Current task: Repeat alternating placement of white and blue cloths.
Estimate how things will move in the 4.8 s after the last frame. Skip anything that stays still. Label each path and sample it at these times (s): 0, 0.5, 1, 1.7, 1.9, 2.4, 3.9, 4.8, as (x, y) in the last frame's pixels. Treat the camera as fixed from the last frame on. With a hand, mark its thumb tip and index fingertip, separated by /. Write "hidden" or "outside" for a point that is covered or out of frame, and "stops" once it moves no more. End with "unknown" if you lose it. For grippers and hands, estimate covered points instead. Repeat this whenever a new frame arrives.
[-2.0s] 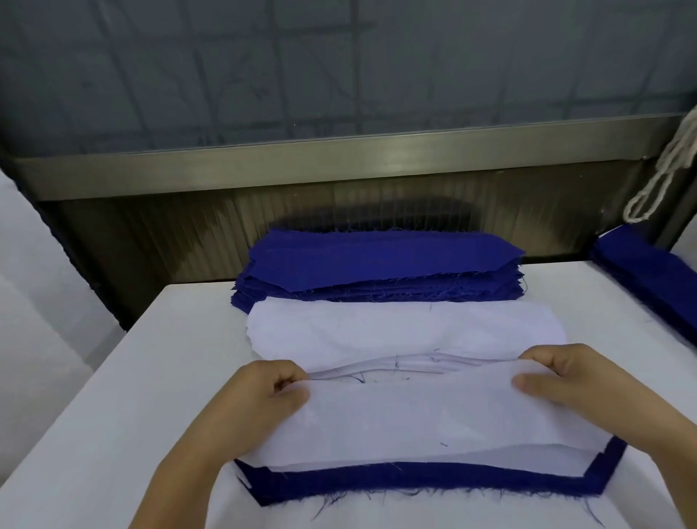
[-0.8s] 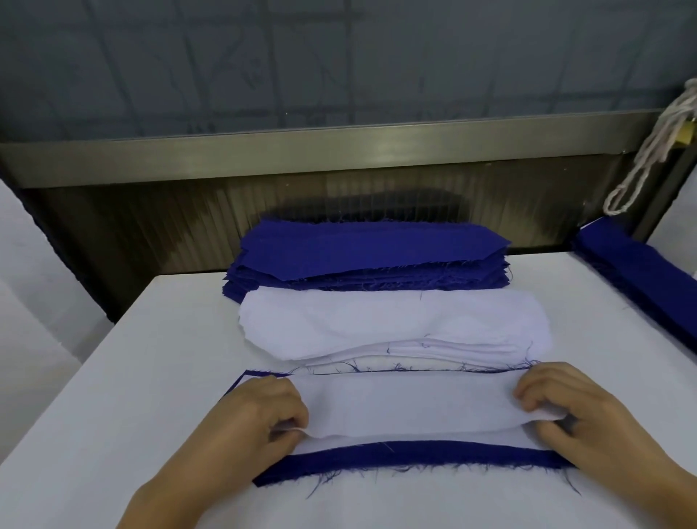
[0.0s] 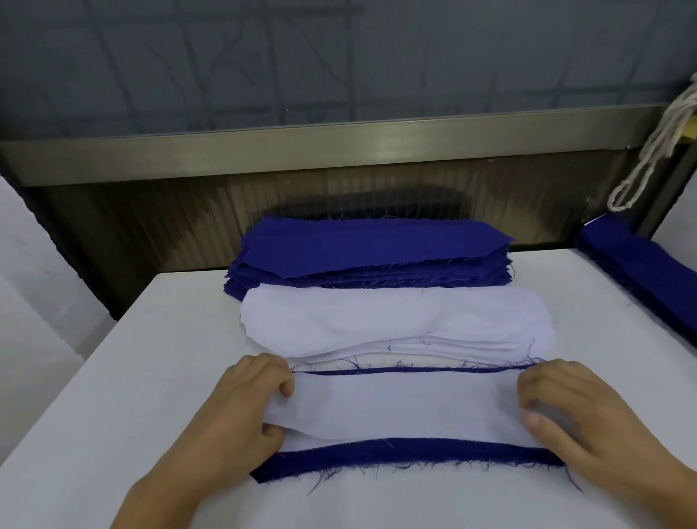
blue cloth strip: (375, 243) (375, 243) (375, 243) (375, 243) (375, 243) (382, 237) (400, 347) (408, 395)
left hand: (264, 430)/(286, 402) (217, 405)/(253, 392) (317, 414)/(329, 401) (318, 375)/(323, 369) (320, 296)/(322, 274) (324, 254)/(326, 256) (286, 340)/(297, 339) (258, 421)/(283, 407)
right hand: (522, 409)/(527, 415) (518, 409)/(527, 420) (516, 408)/(508, 410) (513, 364)/(505, 359) (475, 286)/(468, 265) (453, 253)/(448, 248) (516, 337)/(510, 335) (546, 410)/(534, 404)

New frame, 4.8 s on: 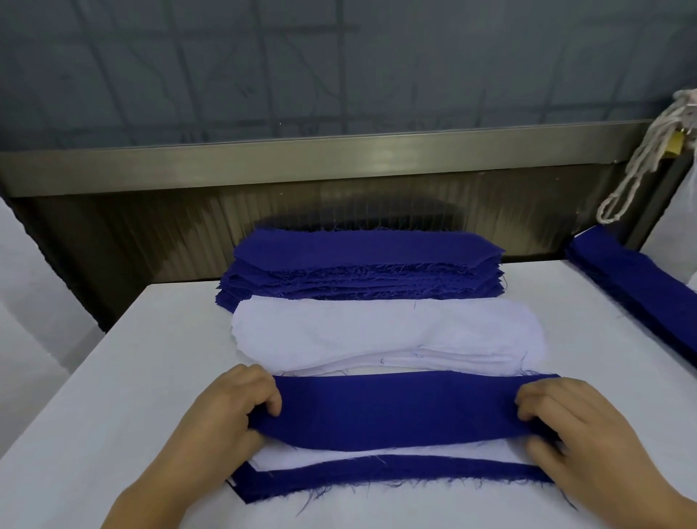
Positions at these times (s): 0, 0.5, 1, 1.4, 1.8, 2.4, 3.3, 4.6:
blue cloth strip: (400, 410) (398, 421) (399, 429) (396, 430) (398, 430) (398, 466) stops
white cloth strip: (389, 326) (389, 326) (389, 326) (389, 326) (389, 326) (390, 326) (390, 325) (404, 374)
left hand: (247, 438)/(272, 423) (278, 462)/(263, 436) (280, 455)/(275, 444) (340, 438)/(351, 425) (279, 397)/(286, 403) (320, 363)/(323, 340) (281, 357)/(300, 353) (278, 400)/(286, 398)
right hand: (539, 425)/(527, 419) (537, 448)/(533, 442) (511, 447)/(536, 451) (453, 431)/(434, 424) (524, 397)/(520, 400) (479, 349)/(472, 342) (491, 343)/(477, 339) (535, 383)/(517, 383)

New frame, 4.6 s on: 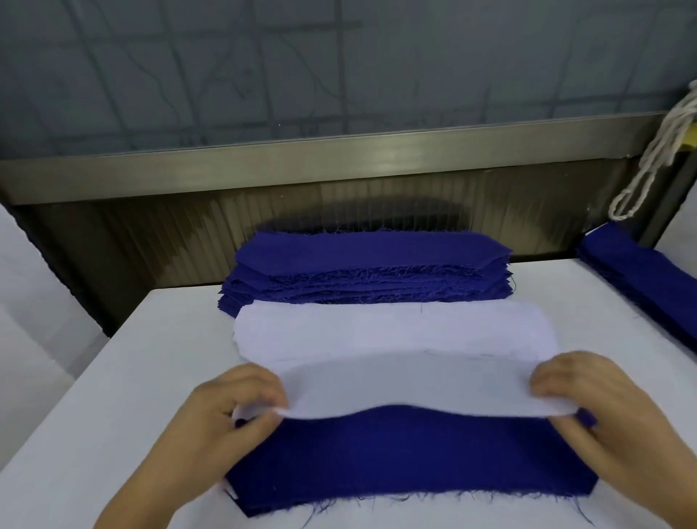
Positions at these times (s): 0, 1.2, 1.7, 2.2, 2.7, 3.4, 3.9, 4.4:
white cloth strip: (409, 383) (407, 441) (400, 439) stops
white cloth strip: (395, 328) (395, 328) (395, 328) (394, 329) (394, 331) (408, 431) (406, 366) (404, 424)
left hand: (279, 410)/(287, 409) (319, 456)/(325, 450) (312, 364)/(317, 338) (320, 362)/(323, 341) (305, 370)/(315, 357) (310, 399)/(313, 401) (283, 353)/(289, 353) (281, 446)/(293, 451)
right hand: (548, 392)/(528, 391) (527, 449)/(524, 450) (496, 368)/(486, 345) (485, 360)/(475, 347) (487, 356)/(476, 354) (509, 390)/(503, 400) (527, 350)/(520, 354) (532, 422)/(525, 429)

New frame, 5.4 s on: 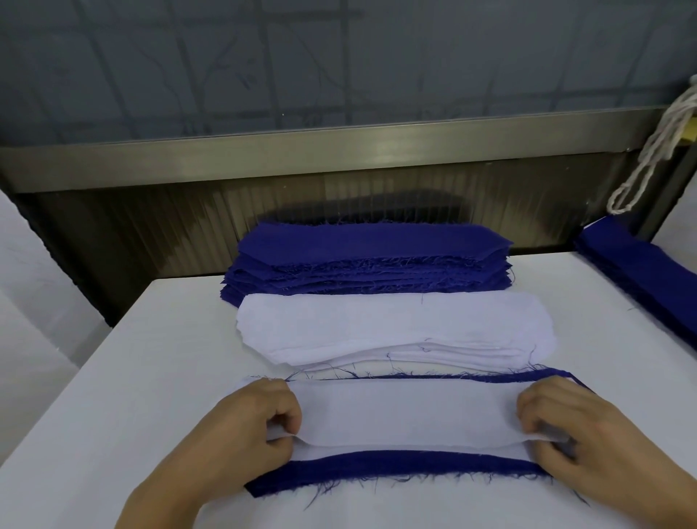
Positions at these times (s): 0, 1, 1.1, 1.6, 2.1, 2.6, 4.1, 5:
blue cloth strip: (374, 241) (374, 241) (374, 241) (374, 241) (374, 241) (374, 241) (380, 245) (396, 385)
left hand: (282, 438)/(290, 435) (324, 455)/(333, 422) (324, 454)/(334, 422) (324, 464)/(334, 424) (326, 458)/(335, 430) (284, 415)/(287, 424) (325, 277)/(332, 277) (301, 408)/(321, 403)
right hand: (539, 438)/(535, 436) (508, 444)/(497, 426) (509, 441)/(498, 425) (505, 450)/(499, 429) (507, 441)/(501, 427) (535, 418)/(533, 417) (457, 277)/(448, 270) (510, 406)/(502, 408)

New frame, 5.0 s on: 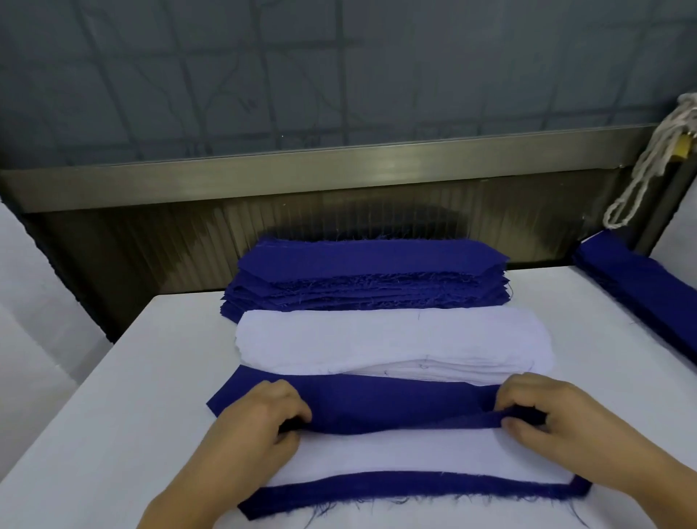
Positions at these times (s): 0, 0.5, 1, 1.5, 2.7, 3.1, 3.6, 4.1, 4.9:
blue cloth strip: (392, 404) (397, 404) (406, 365) (395, 430) (391, 438) (390, 441) (403, 447) (395, 444) (404, 450)
left hand: (297, 427)/(317, 422) (278, 410)/(295, 403) (257, 387)/(269, 370) (216, 446)/(262, 425) (205, 444)/(245, 441) (194, 433)/(227, 434) (310, 472)/(322, 427) (287, 440)/(286, 447) (337, 276)/(339, 255)
right hand: (509, 425)/(500, 428) (516, 401)/(502, 403) (552, 379)/(535, 365) (537, 445)/(519, 439) (547, 465)/(530, 456) (529, 465)/(527, 459) (525, 456)/(508, 438) (520, 456)/(513, 438) (452, 272)/(445, 267)

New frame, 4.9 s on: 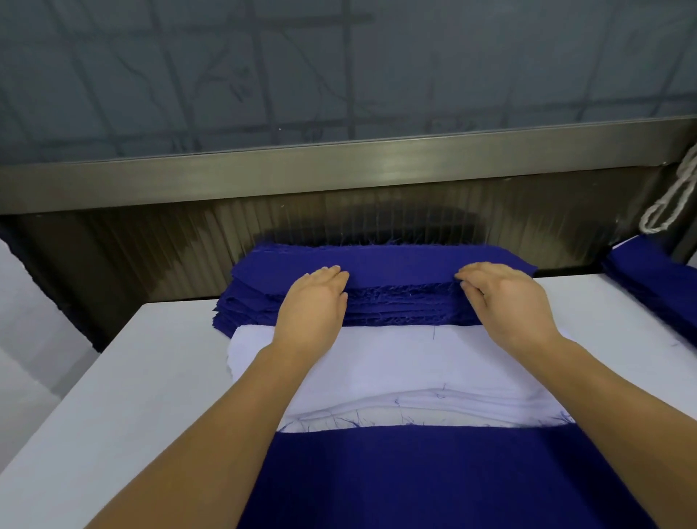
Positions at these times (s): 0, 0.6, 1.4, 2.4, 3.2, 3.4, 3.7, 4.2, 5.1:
blue cloth strip: (387, 266) (387, 267) (396, 276) (429, 474) (425, 418) (410, 485) (396, 481) (402, 492) (414, 509)
left hand: (341, 287)/(343, 263) (330, 291)/(340, 295) (336, 302)/(341, 305) (250, 450)/(273, 440) (240, 441)/(257, 432) (228, 509)/(258, 506) (196, 487)/(235, 464) (184, 474)/(237, 462) (254, 466)/(283, 449)
right hand: (472, 284)/(463, 277) (464, 285)/(460, 283) (473, 314)/(468, 310) (585, 460)/(596, 471) (594, 426)/(569, 409) (578, 497)/(560, 497) (585, 512)/(568, 503) (599, 519)/(583, 508) (558, 507)/(537, 492)

